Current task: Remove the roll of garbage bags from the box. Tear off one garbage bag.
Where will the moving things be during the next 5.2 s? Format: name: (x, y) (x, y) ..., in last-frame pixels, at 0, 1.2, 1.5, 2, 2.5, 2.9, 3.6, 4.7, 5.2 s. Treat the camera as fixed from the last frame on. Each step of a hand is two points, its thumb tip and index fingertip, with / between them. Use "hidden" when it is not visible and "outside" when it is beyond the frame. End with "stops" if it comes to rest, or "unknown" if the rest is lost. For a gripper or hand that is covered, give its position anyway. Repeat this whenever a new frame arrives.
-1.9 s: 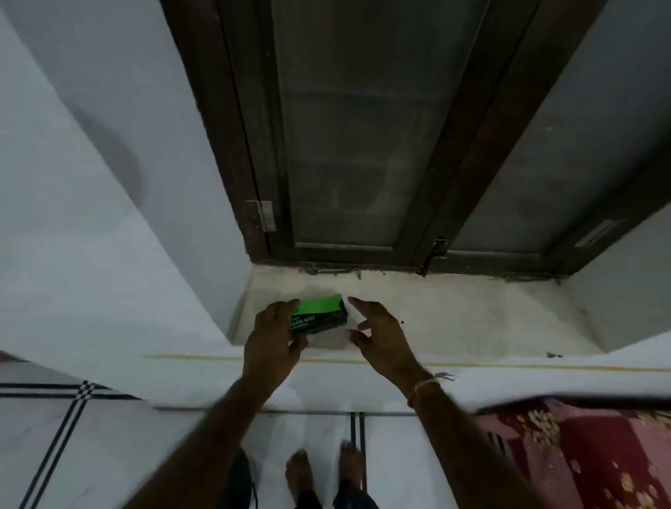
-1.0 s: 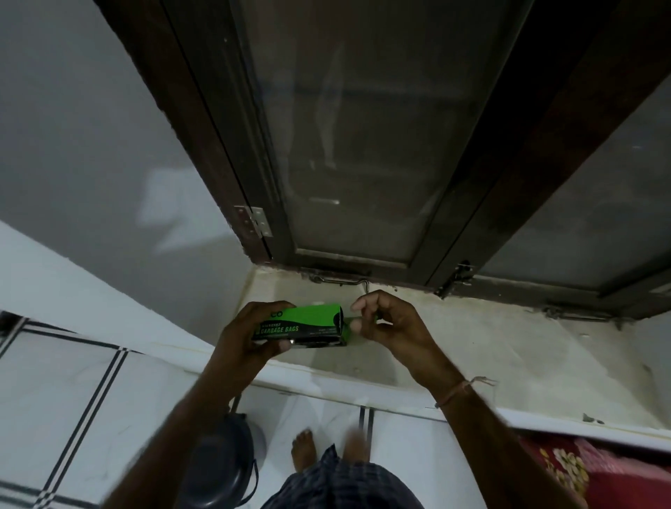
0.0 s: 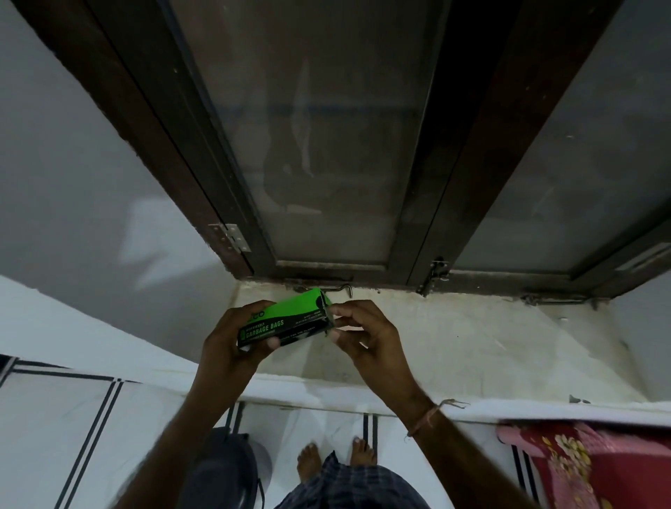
green and black garbage bag box: (285, 319) (307, 300) (294, 311) (272, 321) (266, 324) (265, 323) (269, 318) (264, 329) (264, 329)
black roll of garbage bags: hidden hidden hidden (304, 313) (304, 317) (308, 321) (328, 315) (320, 350) (290, 372)
left hand: (277, 340)/(272, 305) (300, 313)/(299, 269) (283, 327)/(283, 296) (259, 330)/(267, 303) (251, 335)/(260, 307) (248, 333)/(262, 304) (256, 336)/(262, 303) (312, 324)/(321, 313) (294, 333)/(314, 330)
right hand: (335, 334)/(330, 309) (343, 325)/(337, 295) (341, 317)/(340, 304) (316, 313)/(314, 292) (306, 320)/(307, 306) (307, 315)/(317, 308) (329, 315)/(338, 300) (338, 327)/(338, 340) (335, 322)/(322, 331)

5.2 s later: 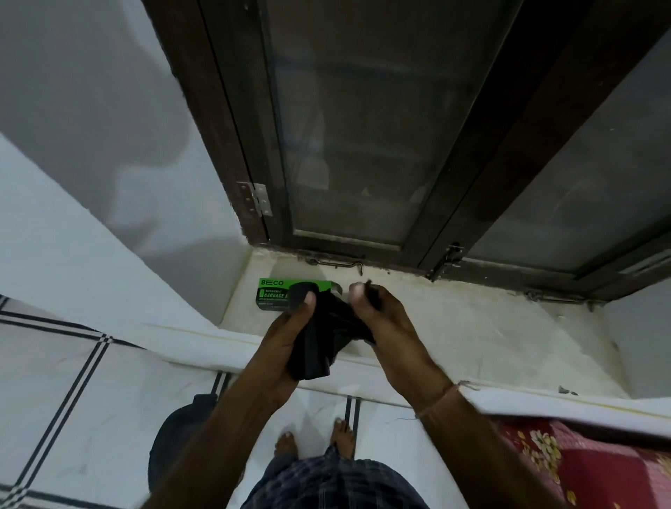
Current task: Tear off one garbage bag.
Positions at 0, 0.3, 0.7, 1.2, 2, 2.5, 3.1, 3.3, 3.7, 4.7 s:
black roll of garbage bags: (308, 332) (286, 332) (265, 336) (257, 350) (245, 342) (255, 349) (259, 355) (251, 353) (269, 350) (305, 345)
single black garbage bag: (349, 317) (335, 321) (318, 325) (305, 353) (305, 339) (313, 344) (303, 357) (310, 359) (320, 345) (353, 343)
left hand: (318, 293)/(333, 296) (300, 299)/(318, 297) (273, 300)/(300, 303) (264, 305)/(292, 309) (255, 301)/(285, 306) (260, 304)/(290, 308) (261, 308)/(292, 312) (260, 309)/(294, 315) (270, 303)/(299, 306) (297, 302)/(325, 301)
right hand: (356, 289)/(341, 298) (355, 289)/(341, 303) (316, 299)/(310, 298) (298, 311)/(293, 311) (314, 307)/(309, 303) (308, 312)/(302, 309) (291, 320)/(287, 315) (307, 320)/(301, 315) (321, 307)/(305, 307) (331, 321)/(328, 322)

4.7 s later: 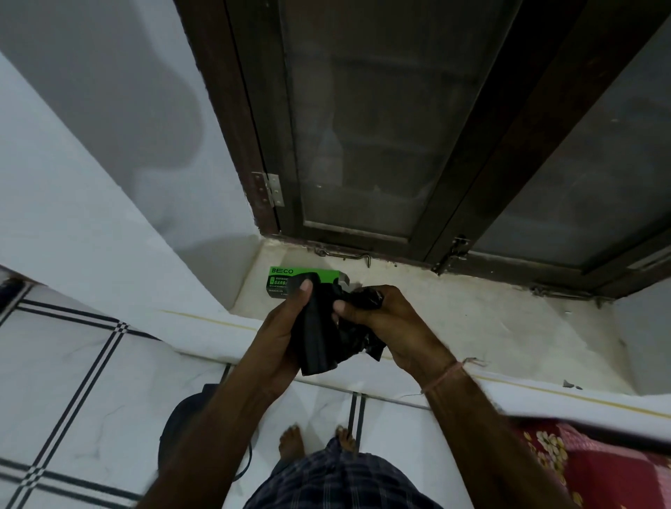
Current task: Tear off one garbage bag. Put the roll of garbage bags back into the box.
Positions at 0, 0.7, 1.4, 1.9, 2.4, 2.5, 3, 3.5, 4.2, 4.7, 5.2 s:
black roll of garbage bags: (312, 325) (314, 324) (308, 341) (306, 331) (267, 321) (274, 318) (336, 299) (376, 293) (374, 290) (378, 285) (371, 299)
single black garbage bag: (359, 326) (365, 336) (361, 345) (361, 335) (409, 314) (403, 319) (376, 356) (414, 339) (416, 333) (410, 338) (418, 343)
left hand: (306, 284)/(332, 285) (309, 284)/(345, 288) (323, 290)/(346, 308) (299, 284)/(335, 288) (264, 282)/(282, 290) (269, 284)/(285, 288) (322, 278)/(322, 267) (307, 304)/(304, 270) (303, 294)/(302, 265) (305, 295)/(302, 264) (300, 304)/(294, 272)
right hand: (338, 304)/(335, 305) (351, 300)/(346, 310) (343, 306)/(331, 310) (355, 293)/(345, 297) (405, 282)/(401, 285) (393, 288)/(387, 291) (353, 305)/(346, 295) (397, 289)/(394, 293) (396, 285)/(392, 284) (399, 288)/(396, 286) (388, 310)/(389, 289)

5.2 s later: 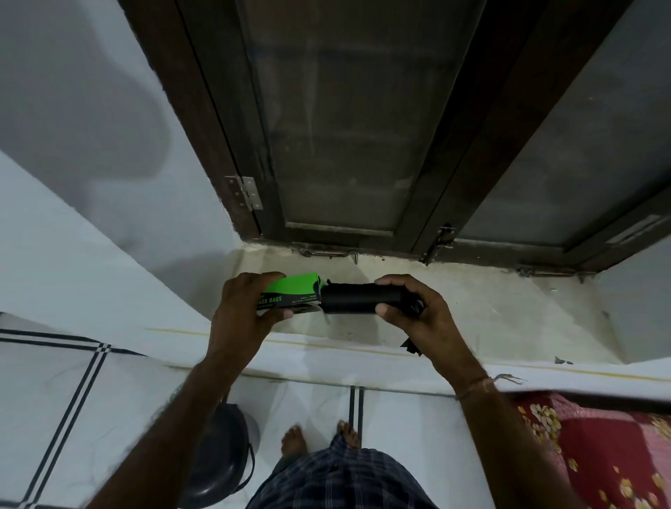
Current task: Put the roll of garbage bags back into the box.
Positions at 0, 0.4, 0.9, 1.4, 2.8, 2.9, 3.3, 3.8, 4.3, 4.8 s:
green and black garbage bag box: (287, 294) (288, 297) (304, 308) (311, 306) (289, 303) (288, 304) (290, 307) (290, 308) (296, 299) (301, 298)
single black garbage bag: (413, 338) (415, 349) (399, 349) (374, 328) (361, 312) (361, 306) (358, 304) (352, 318) (351, 322) (355, 315)
left hand: (289, 310)/(280, 277) (289, 316)/(283, 282) (307, 325)/(302, 289) (317, 324)/(299, 289) (293, 321)/(281, 287) (291, 324)/(283, 287) (290, 325)/(286, 288) (292, 324)/(286, 288) (299, 314)/(285, 283) (294, 321)/(271, 283)
right hand: (380, 308)/(380, 286) (391, 298)/(382, 300) (374, 314)/(370, 294) (355, 305)/(350, 294) (338, 305)/(342, 277) (342, 297)/(340, 275) (332, 303)/(335, 300) (328, 303)/(334, 302) (331, 303)/(334, 299) (335, 302)/(345, 297)

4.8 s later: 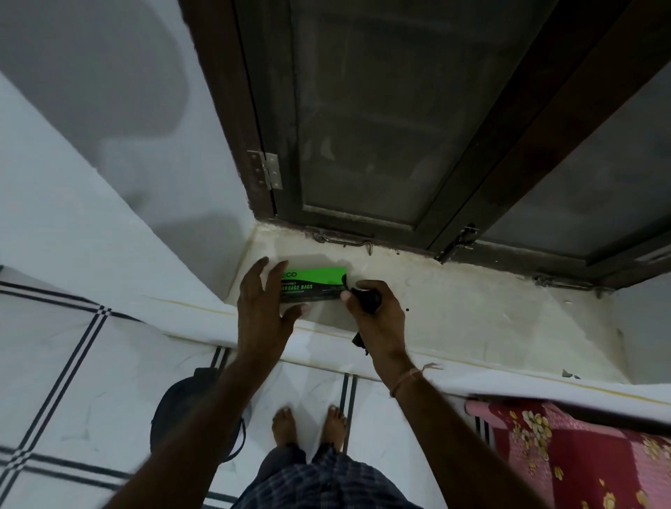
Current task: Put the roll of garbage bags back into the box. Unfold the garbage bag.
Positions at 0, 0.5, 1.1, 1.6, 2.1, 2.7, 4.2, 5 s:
single black garbage bag: (366, 307) (215, 418) outside outside outside outside outside outside
left hand: (303, 308)/(283, 267) (221, 395)/(234, 388) outside outside outside outside outside outside
right hand: (347, 293)/(357, 288) (239, 364)/(208, 371) outside outside outside outside outside outside

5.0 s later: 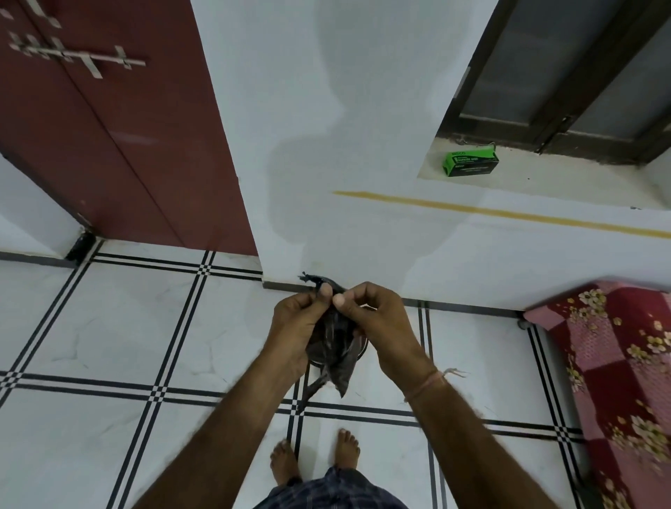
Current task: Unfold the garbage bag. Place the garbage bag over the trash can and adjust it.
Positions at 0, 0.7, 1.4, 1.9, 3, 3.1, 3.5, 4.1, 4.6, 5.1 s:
single black garbage bag: (333, 336) (318, 307) (303, 310) (316, 297) (341, 328) (337, 327) (332, 323) (329, 329) stops
left hand: (330, 284)/(342, 297) (268, 288)/(293, 293) (261, 303)/(264, 283) (268, 299)/(270, 286) (333, 334)/(331, 328) (324, 328)/(323, 321) (316, 312)/(314, 308) (293, 316)/(294, 315) (295, 317)/(296, 309) (307, 314)/(307, 305)
right hand: (337, 299)/(342, 306) (360, 312)/(365, 300) (354, 299)/(354, 290) (372, 285)/(368, 283) (360, 318)/(357, 317) (357, 319)/(355, 317) (346, 317)/(355, 310) (365, 319)/(361, 323) (361, 316)/(357, 313) (361, 332)/(356, 324)

